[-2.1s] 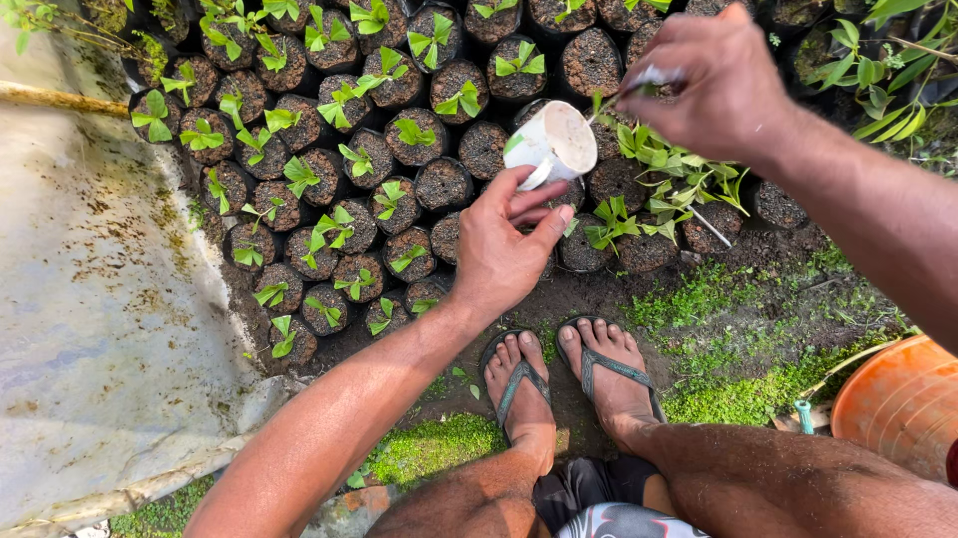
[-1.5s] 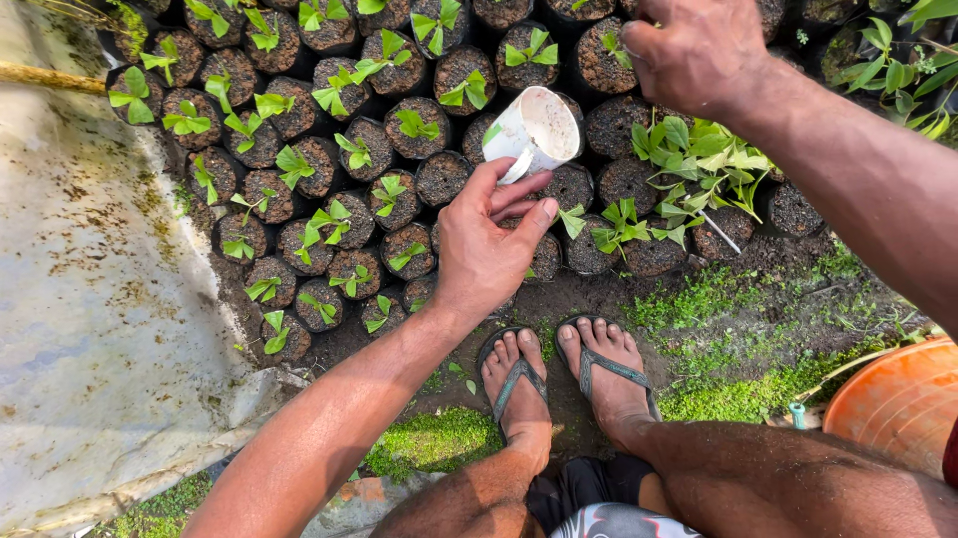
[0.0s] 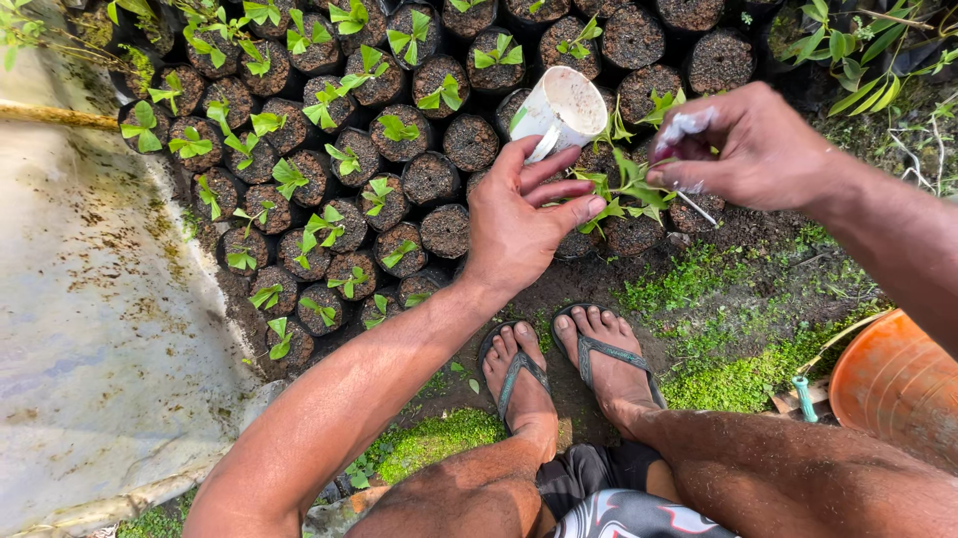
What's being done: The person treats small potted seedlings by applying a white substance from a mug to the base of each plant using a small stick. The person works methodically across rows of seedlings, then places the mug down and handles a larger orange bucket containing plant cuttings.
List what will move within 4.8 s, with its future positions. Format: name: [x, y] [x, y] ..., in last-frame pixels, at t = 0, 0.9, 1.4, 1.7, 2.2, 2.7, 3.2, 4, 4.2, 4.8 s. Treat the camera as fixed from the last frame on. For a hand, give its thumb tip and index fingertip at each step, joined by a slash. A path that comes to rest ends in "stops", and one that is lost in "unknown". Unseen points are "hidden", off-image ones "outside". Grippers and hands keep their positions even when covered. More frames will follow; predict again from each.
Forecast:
white mug: [558, 111] [538, 131] [546, 132] [562, 143] [567, 136] [535, 119] [528, 118] [553, 120] [576, 136] [569, 143]
broad-leaved plant cutting: [641, 182] [619, 216] [610, 211] [631, 133] [598, 131] [655, 26] [643, 31] stops
leafy plant cutting: hidden hidden hidden hidden hidden hidden hidden [670, 135] [630, 137] [654, 105]
left hand: [594, 202]/[549, 136] [575, 221]/[531, 157] [579, 225]/[539, 161] [581, 236]/[551, 169] [588, 228]/[557, 161] [563, 207]/[525, 149] [556, 204]/[517, 147] [570, 198]/[544, 148] [579, 206]/[561, 157] [577, 215]/[554, 169]
right hand: [660, 181]/[659, 168] [602, 243]/[598, 216] [623, 213]/[612, 196] [615, 140]/[610, 126] [602, 137]/[593, 122] [666, 25]/[675, 2] [638, 49]/[637, 18] [684, 125]/[668, 125] [649, 125]/[644, 126] [665, 85]/[654, 87]

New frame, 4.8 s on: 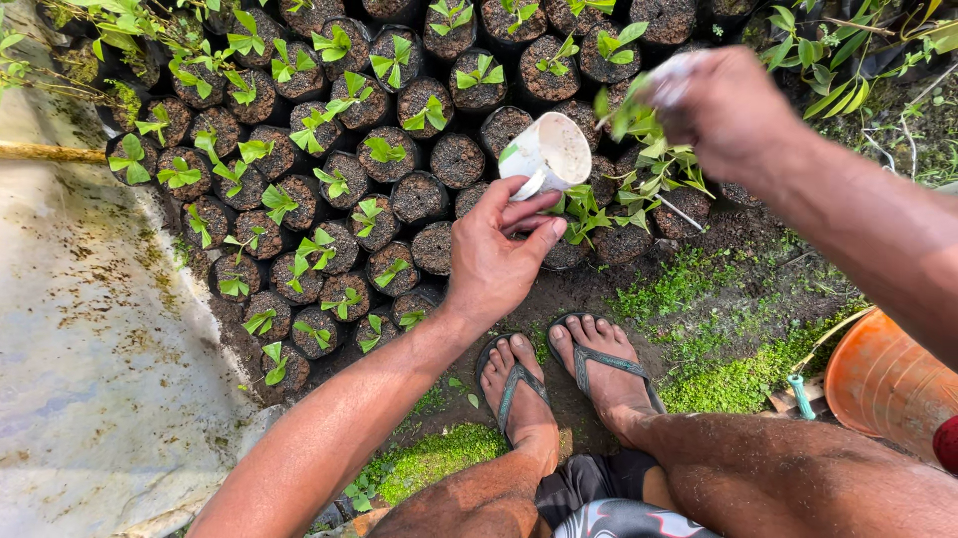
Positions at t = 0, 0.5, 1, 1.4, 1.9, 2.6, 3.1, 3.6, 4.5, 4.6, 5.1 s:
white mug: [545, 154] [511, 151] [488, 154] [491, 149] [516, 145] [414, 113] [370, 148] [402, 166] [385, 204] [380, 211] [356, 236]
leafy plant cutting: [629, 111] [644, 69] [665, 15] [645, 7] stops
green plant cutting: hidden hidden hidden hidden hidden [690, 115] [597, 163] [492, 193] [438, 168] [414, 175] [375, 224]
pale-leaved plant cutting: hidden hidden hidden hidden hidden hidden [587, 184] [486, 227] [453, 275] [449, 280] [429, 295]
left hand: [557, 224]/[532, 180] [527, 221]/[498, 178] [508, 223]/[479, 182] [510, 218]/[483, 179] [529, 214]/[499, 172] [443, 181]/[412, 147] [434, 212]/[369, 166] [466, 236]/[404, 189] [438, 290]/[386, 234] [432, 294]/[381, 239] [415, 310]/[359, 261]
right hand: [635, 92]/[624, 95] [576, 351]/[563, 325] [573, 356]/[561, 330] [578, 349]/[567, 325] [714, 165]/[718, 89] [709, 132]/[713, 107] [620, 189]/[614, 171] [517, 221]/[511, 195] [445, 172]/[431, 159] [430, 174]/[419, 167] [382, 216]/[369, 210]

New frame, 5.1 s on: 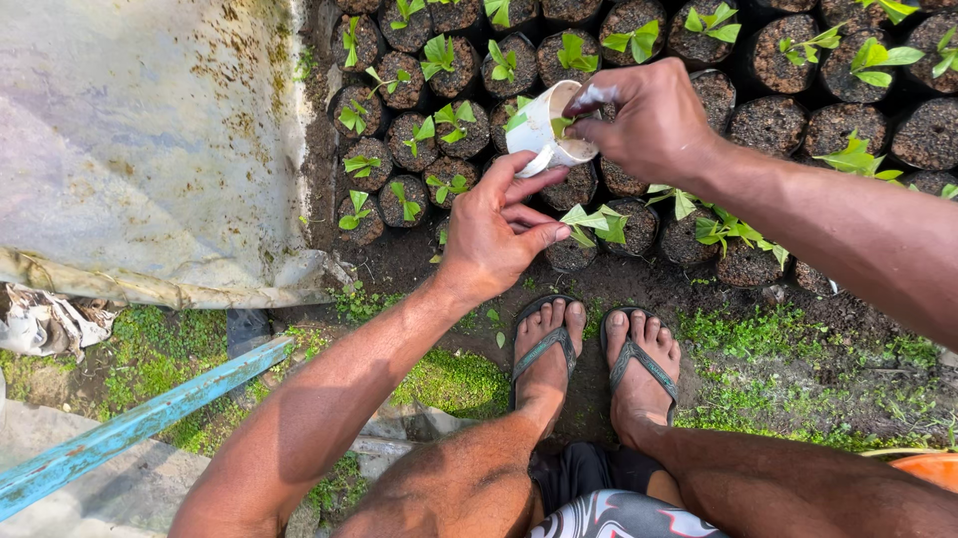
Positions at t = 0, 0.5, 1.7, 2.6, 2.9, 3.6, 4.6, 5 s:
white mug: [551, 127] [469, 111] [503, 104] [520, 124] [502, 113] [528, 112] [654, 122] [638, 138]
green plant cutting: [563, 127] [572, 172] hidden [572, 175] stops
pale-leaved plant cutting: [584, 223] [519, 191] [550, 184] [565, 116] [590, 118] [593, 124] [593, 124] hidden
small plant cutting: hidden hidden hidden hidden hidden hidden [730, 188] [693, 133]
left hand: [560, 229]/[535, 153] [506, 202]/[460, 146] [533, 200]/[489, 138] [536, 197]/[505, 150] [521, 185]/[487, 139] [544, 189]/[513, 142] [665, 208]/[639, 147] [625, 193]/[616, 161]
right hand: [579, 123]/[570, 109] [582, 169]/[583, 158] [553, 192]/[543, 173] [577, 114]/[574, 101] [609, 107]/[604, 103] [647, 143]/[629, 119] [703, 209]/[689, 188] [678, 140]/[683, 126]

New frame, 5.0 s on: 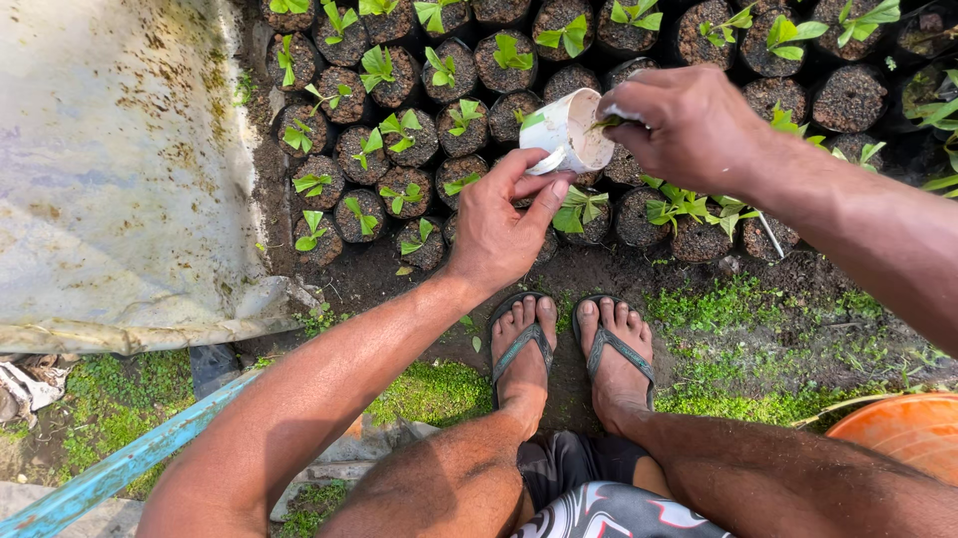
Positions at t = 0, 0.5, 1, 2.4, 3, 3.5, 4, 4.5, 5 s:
white mug: [567, 131] [535, 128] [481, 108] [514, 101] [567, 100] [566, 103] [552, 98] [565, 126] [546, 134]
small plant cutting: [606, 123] [564, 129] [578, 94] stops
small plant cutting: [581, 206] [581, 206] [581, 206] [575, 205] [596, 203] [599, 216] [606, 182] [593, 128] [576, 138]
left hand: [562, 186]/[550, 155] [535, 182]/[520, 152] [490, 164]/[473, 139] [535, 180]/[507, 129] [589, 196]/[558, 129] [585, 198]/[554, 129] [574, 198]/[539, 131] [572, 218]/[550, 154] [558, 220]/[533, 161]
right hand: [606, 130]/[609, 115] [579, 131]/[569, 121] [589, 94]/[592, 92] [601, 216]/[598, 187] [618, 199]/[607, 183] [613, 206]/[595, 161] [602, 199]/[596, 175] [605, 117]/[606, 103] [582, 123]/[579, 113]

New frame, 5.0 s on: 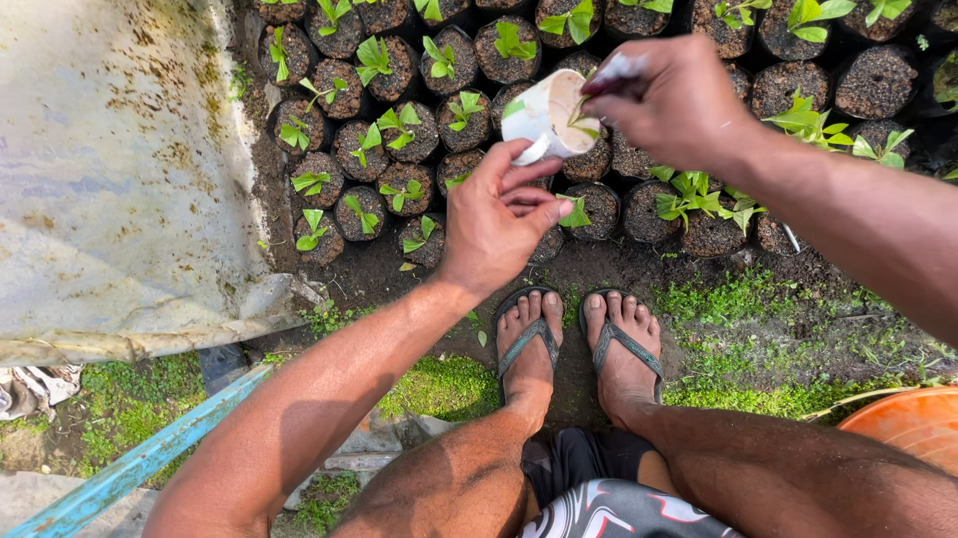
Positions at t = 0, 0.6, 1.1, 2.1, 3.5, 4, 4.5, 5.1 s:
white mug: [549, 117] [512, 92] [538, 90] [623, 101] [657, 93] [663, 95] [677, 109] [651, 111]
small plant cutting: [581, 120] [580, 147] [596, 135] stops
fan-shaped plant cutting: hidden hidden hidden [719, 166] [661, 183] [662, 187] [662, 205] [643, 204]
slender plant cutting: hidden hidden hidden [743, 173] [792, 124] [811, 120] [752, 128] [665, 123]
left hand: [563, 207]/[536, 145] [540, 176]/[499, 120] [557, 180]/[523, 119] [641, 206]/[603, 124] [645, 212]/[637, 125] [645, 213]/[643, 127] [640, 226]/[647, 139] [624, 224]/[629, 137]
right hand: [587, 104]/[583, 93] [596, 140]/[604, 134] [617, 148]/[605, 105] [758, 164]/[748, 150] [778, 148]/[780, 146] [810, 145]/[812, 145] [756, 122]/[763, 113] [685, 128]/[681, 108]

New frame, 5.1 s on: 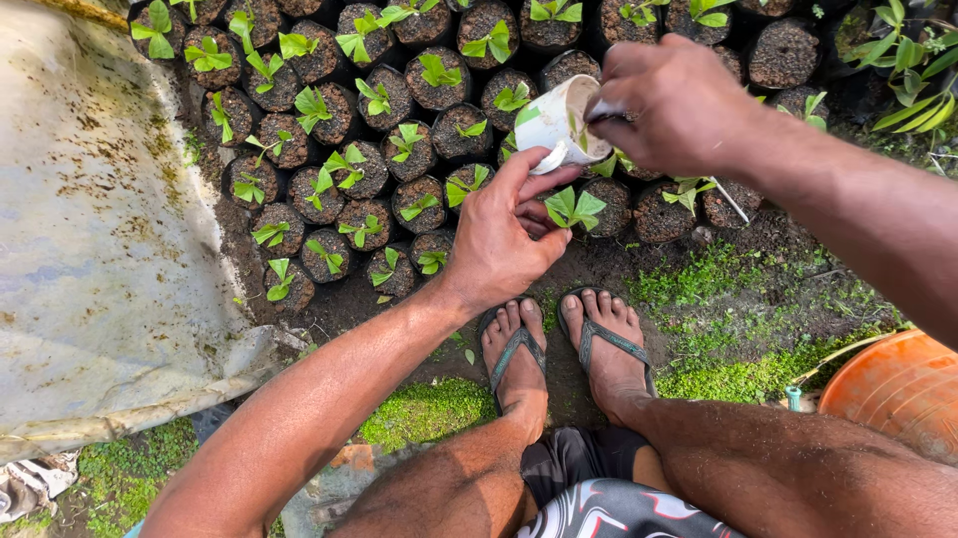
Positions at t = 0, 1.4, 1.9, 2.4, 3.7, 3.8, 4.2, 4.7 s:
white mug: [563, 123] [482, 90] [508, 101] [510, 112] [497, 104] [503, 101] [536, 98] [588, 107]
fan-shaped plant cutting: [575, 209] [526, 178] [550, 182] [528, 108] [574, 155] [574, 155] [574, 155] hidden
slender plant cutting: [579, 131] [575, 86] [575, 86] [575, 86] [575, 86] [575, 86] [575, 86] hidden
thin-stemmed plant cutting: hidden hidden hidden hidden [619, 155] [619, 155] [639, 158] [632, 201]
left hand: [563, 231]/[549, 150] [521, 203]/[476, 123] [543, 222]/[503, 131] [536, 225]/[504, 142] [526, 207]/[491, 133] [531, 205]/[496, 130] [562, 200]/[529, 123] [601, 210]/[575, 136]
right hand: [604, 131]/[596, 113] [558, 229]/[521, 163] [579, 186]/[568, 174] [541, 112]/[536, 95] [609, 178]/[599, 112] [623, 182]/[635, 122] [664, 158]/[663, 151] [646, 199]/[635, 193]

